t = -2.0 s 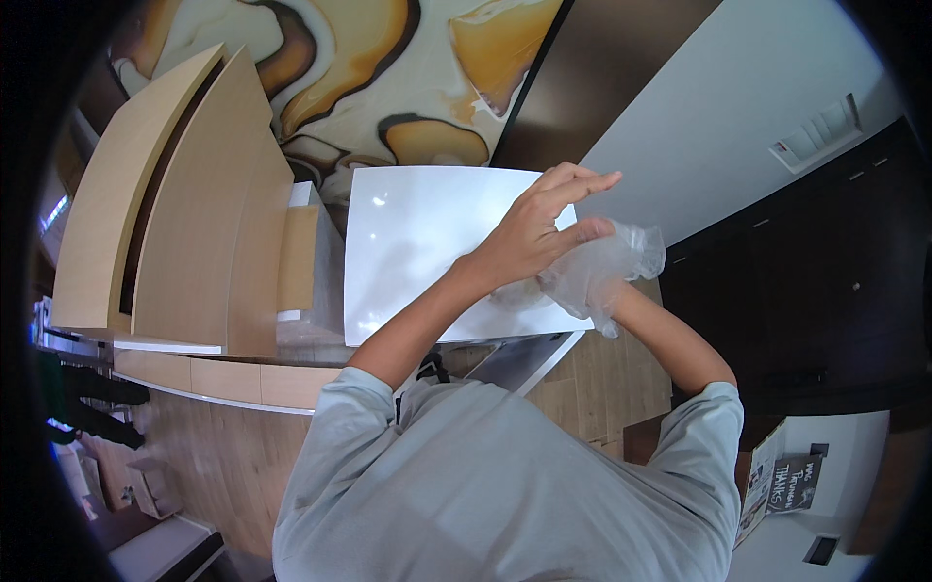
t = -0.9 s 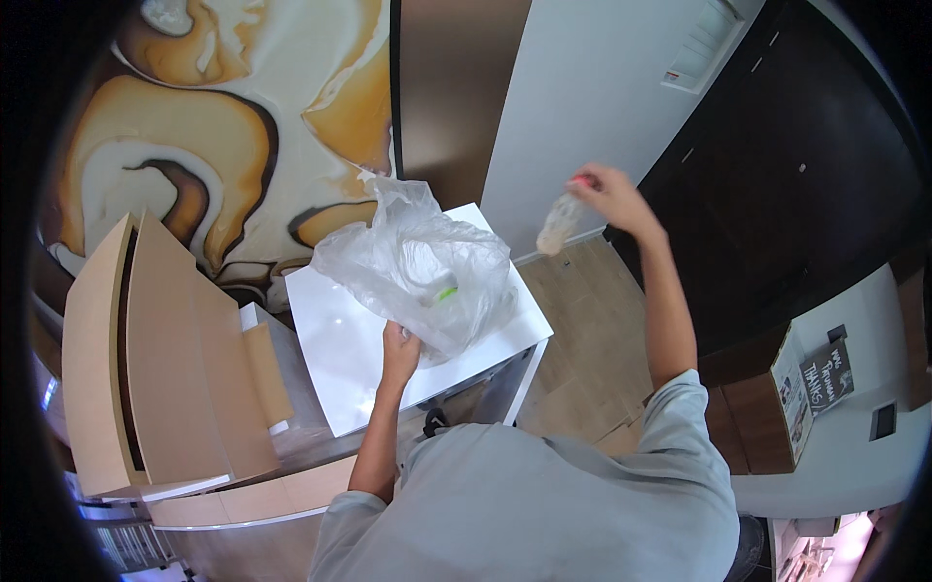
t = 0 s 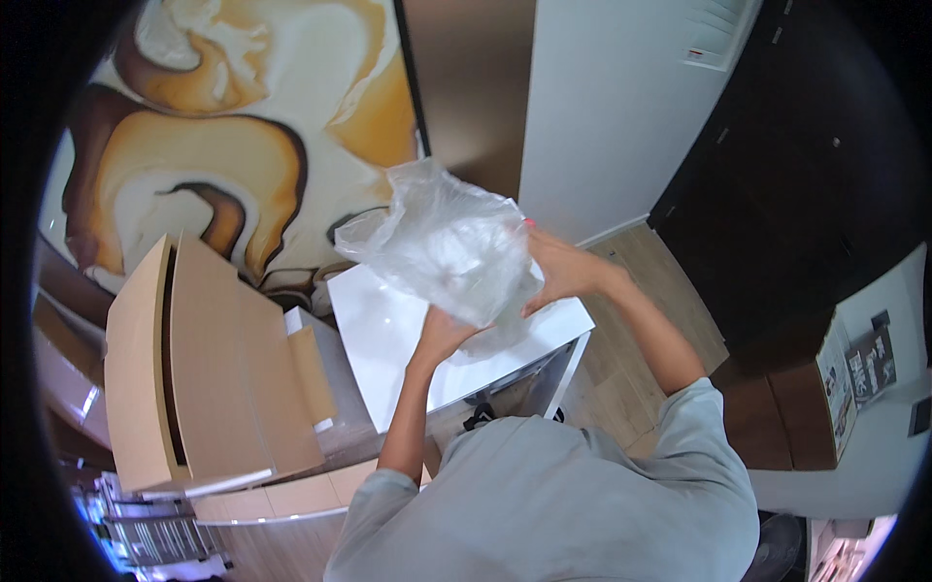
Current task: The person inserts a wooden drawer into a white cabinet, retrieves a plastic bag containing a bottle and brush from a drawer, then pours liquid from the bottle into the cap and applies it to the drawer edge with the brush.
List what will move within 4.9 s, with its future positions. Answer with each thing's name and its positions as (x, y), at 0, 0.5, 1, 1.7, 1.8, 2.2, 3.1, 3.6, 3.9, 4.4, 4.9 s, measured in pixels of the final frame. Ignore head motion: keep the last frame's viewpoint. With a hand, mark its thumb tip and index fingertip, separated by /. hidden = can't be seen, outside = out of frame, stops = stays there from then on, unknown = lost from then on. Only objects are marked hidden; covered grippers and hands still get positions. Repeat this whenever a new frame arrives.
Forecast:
translucent plastic bag with contents: (454, 255) (508, 267) (538, 322) (586, 348) (587, 348) (588, 336) (607, 298) (475, 357) (465, 345) (428, 339) (421, 356)
left hand: (491, 325)/(467, 278) (539, 317)/(506, 269) (579, 344)/(559, 288) (604, 338)/(607, 341) (602, 331)/(602, 336) (611, 347)/(608, 337) (592, 248)/(571, 255) (455, 316)/(439, 330) (458, 323)/(443, 334) (406, 330)/(406, 338) (394, 344)/(387, 334)
right hand: (523, 300)/(508, 222) (491, 242)/(477, 241) (512, 209)/(503, 233) (652, 170)/(650, 155) (668, 171)/(669, 153) (670, 330)/(646, 269) (501, 292)/(500, 294) (485, 377)/(490, 385) (499, 337)/(505, 343) (444, 323)/(437, 318) (432, 360)/(426, 348)

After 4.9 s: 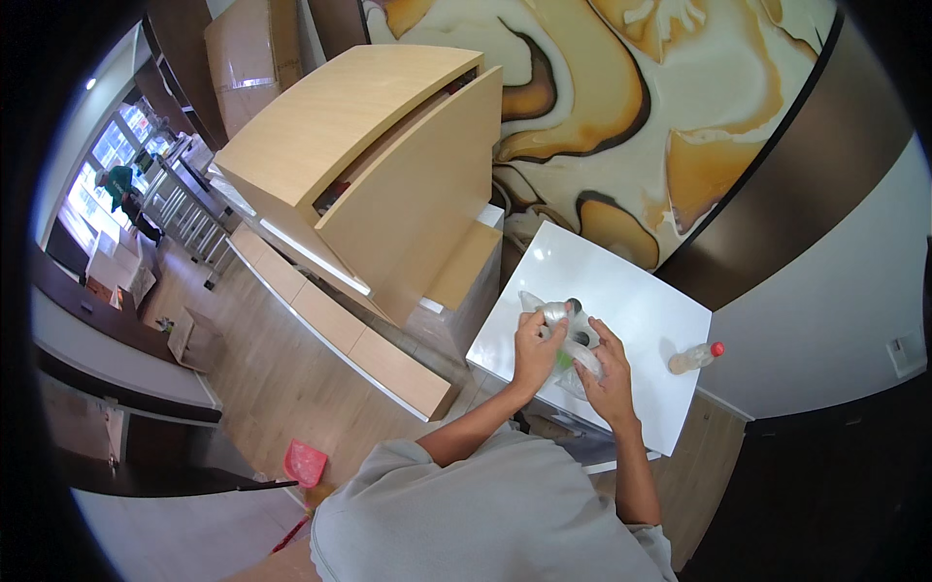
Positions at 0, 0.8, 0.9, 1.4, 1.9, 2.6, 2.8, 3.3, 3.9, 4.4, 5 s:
translucent plastic bag with contents: (571, 349) (575, 353) (570, 347) (586, 346) (572, 335) (590, 342) (585, 341) (583, 345) (586, 348) (591, 350) (597, 354)
left hand: (563, 320)/(564, 307) (583, 324)/(567, 321) (573, 321)/(559, 318) (574, 307)/(572, 305) (550, 295)/(559, 288) (599, 326)/(601, 320) (599, 328)/(601, 325) (598, 331)/(592, 311) (592, 328)/(593, 308) (592, 315)/(590, 306) (611, 322)/(602, 318)
right hand: (578, 361)/(583, 349) (601, 329)/(597, 325) (552, 362)/(561, 355) (532, 365)/(534, 352) (551, 379)/(553, 359) (612, 295)/(619, 281) (604, 299)/(608, 272) (606, 329)/(595, 301) (600, 325)/(600, 299) (607, 330)/(611, 312) (611, 319)/(621, 316)

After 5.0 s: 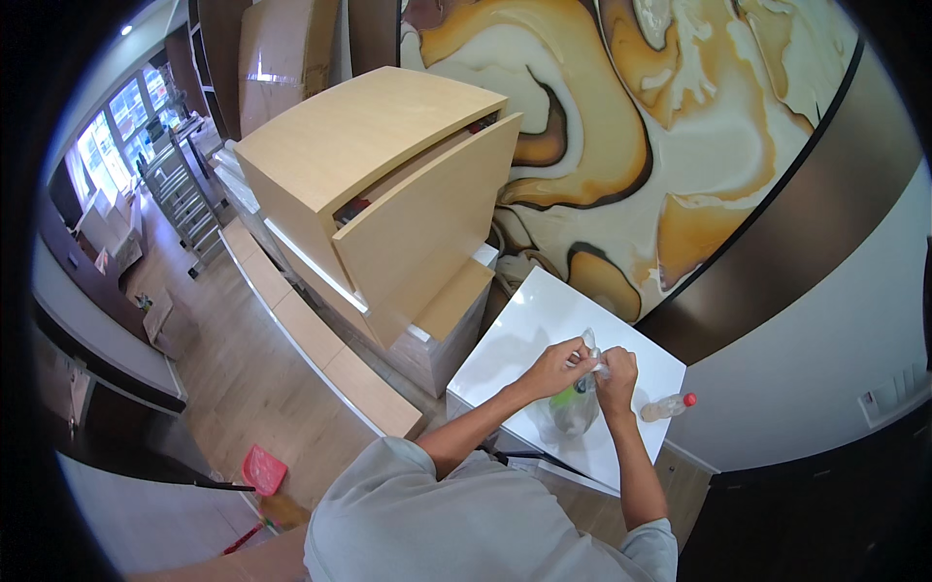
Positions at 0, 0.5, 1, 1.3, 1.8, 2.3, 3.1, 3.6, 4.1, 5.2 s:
translucent plastic bag with contents: (575, 396) (570, 392) (606, 411) (610, 453) (562, 480) (489, 527) (395, 506) (373, 510) (506, 505) (552, 480)
white cabinet door: (565, 476) hidden hidden hidden hidden (580, 474) (545, 485) (561, 515) (579, 513) (579, 513)
left hand: (592, 367)/(583, 362) (580, 359)/(579, 342) (612, 423)/(621, 402) (606, 456)/(619, 437) (568, 483)/(567, 461) (485, 511)/(470, 497) (392, 498)/(381, 483) (369, 495)/(362, 480) (503, 501)/(503, 486) (545, 502)/(563, 485)
right hand: (592, 365)/(602, 363) (574, 389)/(593, 367) (572, 423)/(645, 396) (615, 475)/(645, 452) (564, 490)/(576, 466) (555, 492)/(569, 463) (561, 499)/(575, 477) (574, 556)/(578, 534) (500, 530)/(539, 507) (532, 463)/(545, 463)

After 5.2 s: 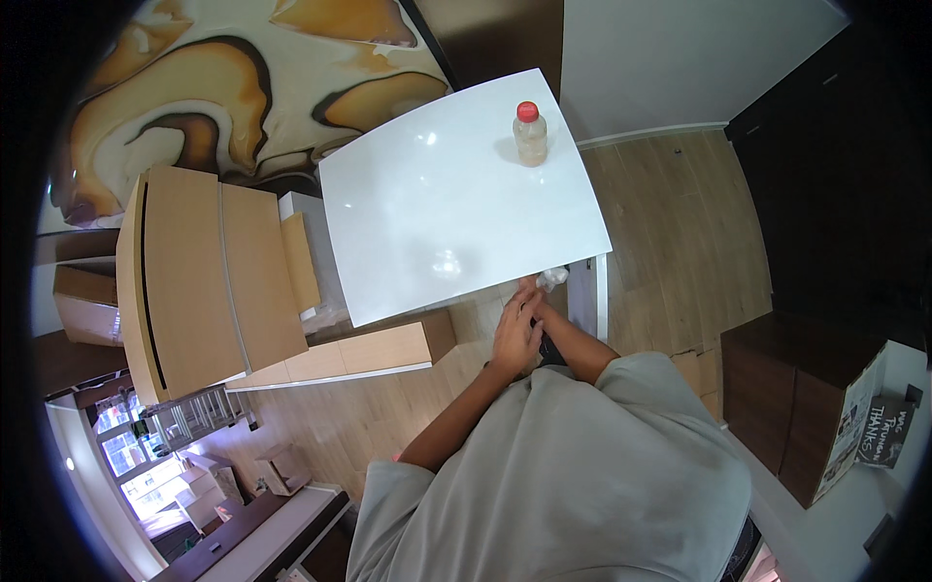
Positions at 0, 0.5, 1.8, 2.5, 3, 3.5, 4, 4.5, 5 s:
small plastic bottle with red cap: (530, 135) (530, 135) (530, 135) (368, 330) (351, 520) (306, 515) (285, 508) (237, 489) (216, 469)
white cabinet door: (588, 295) (588, 295) (588, 295) (579, 299) (540, 284) hidden hidden hidden hidden
left hand: (538, 323)/(537, 295) (484, 384)/(473, 369) (509, 212)/(461, 176) (390, 333)/(361, 316) (354, 517)/(353, 515) (313, 512)/(311, 514) (288, 502)/(289, 507) (240, 484)/(241, 487) (218, 464)/(221, 468)
right hand: (516, 282)/(531, 269) (522, 256)/(533, 242) (591, 326)/(612, 302) (582, 306)/(592, 299) (525, 257)/(546, 246) (441, 360)/(449, 352) (300, 369)/(304, 362) (304, 392)/(311, 390) (258, 385)/(261, 382)

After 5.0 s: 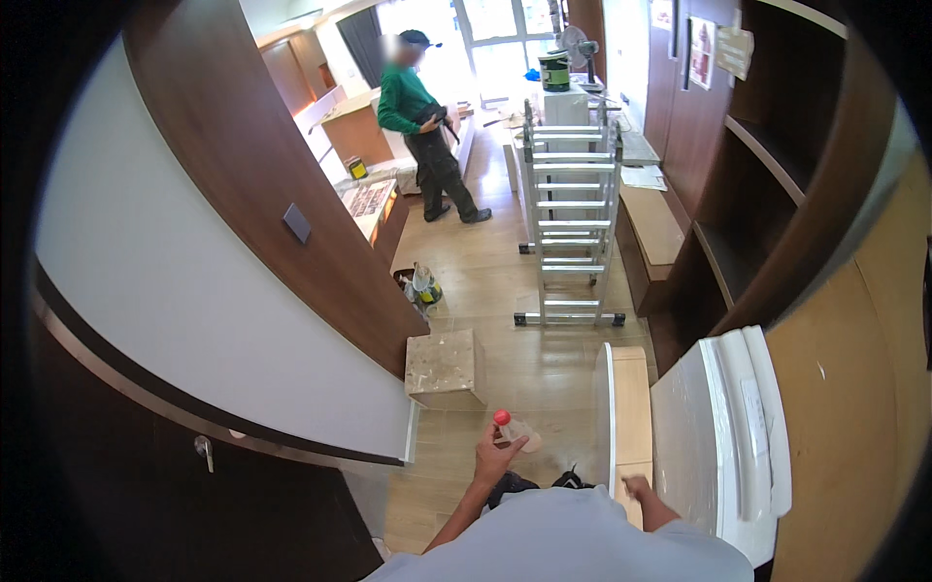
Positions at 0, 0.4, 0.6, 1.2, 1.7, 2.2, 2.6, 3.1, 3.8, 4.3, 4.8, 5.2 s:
small plastic bottle with red cap: (515, 432) (482, 351) (477, 300) (472, 216) (465, 196) (449, 165) (445, 158) (452, 121) (454, 103) (463, 92) (467, 79) (463, 72)
left hand: (525, 437)/(511, 421) (491, 355)/(479, 347) (486, 306)/(477, 298) (479, 221)/(469, 218) (471, 201)/(464, 200) (453, 170)/(450, 167) (450, 161)/(447, 160) (457, 131)/(454, 130) (456, 111)/(458, 110) (466, 99)/(465, 101) (473, 83)/(470, 87) (468, 76)/(467, 78)
right hand: (620, 476)/(623, 487) (589, 340)/(591, 347) (585, 375)/(590, 382) (580, 327)/(584, 334) (522, 289)/(526, 296) (492, 213)/(494, 219) (459, 150)/(460, 155) (452, 117)/(456, 117) (454, 100)/(459, 101) (462, 89)/(466, 89) (467, 75)/(473, 76) (464, 69)/(470, 68)

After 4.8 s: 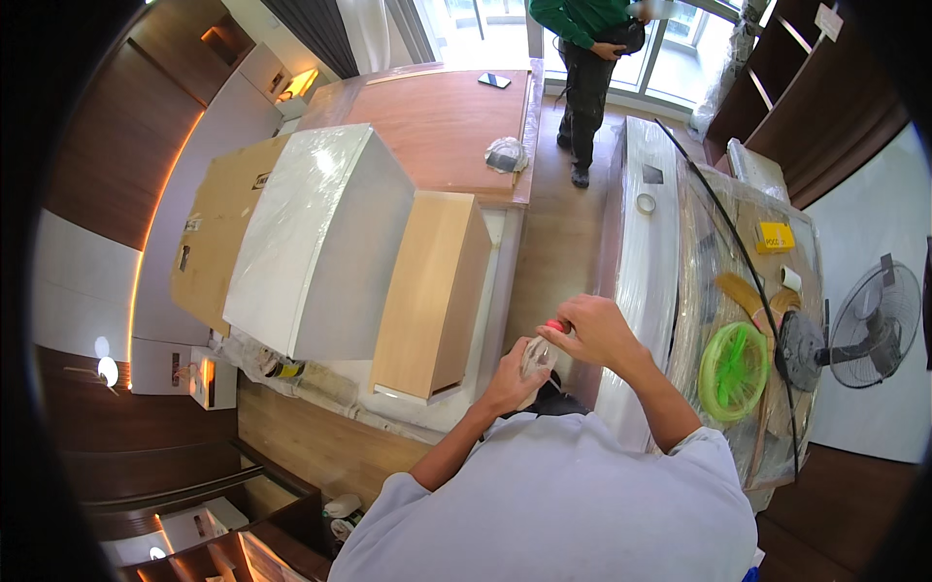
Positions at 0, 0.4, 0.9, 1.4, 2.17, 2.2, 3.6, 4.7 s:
small plastic bottle with red cap: (540, 354) (529, 291) (514, 209) (547, 122) (545, 121) (544, 121) (548, 109) (554, 122)
left hand: (556, 375)/(542, 345) (545, 317)/(539, 292) (533, 230)/(531, 217) (556, 144)/(552, 139) (569, 127)/(538, 122) (567, 128)/(536, 123) (572, 117)/(564, 119) (556, 144)/(583, 141)
right hand: (542, 335)/(567, 330) (536, 260)/(565, 265) (526, 172)/(552, 180) (548, 86)/(573, 97) (546, 89)/(562, 98) (542, 89)/(559, 99) (543, 64)/(565, 72) (551, 83)/(569, 82)

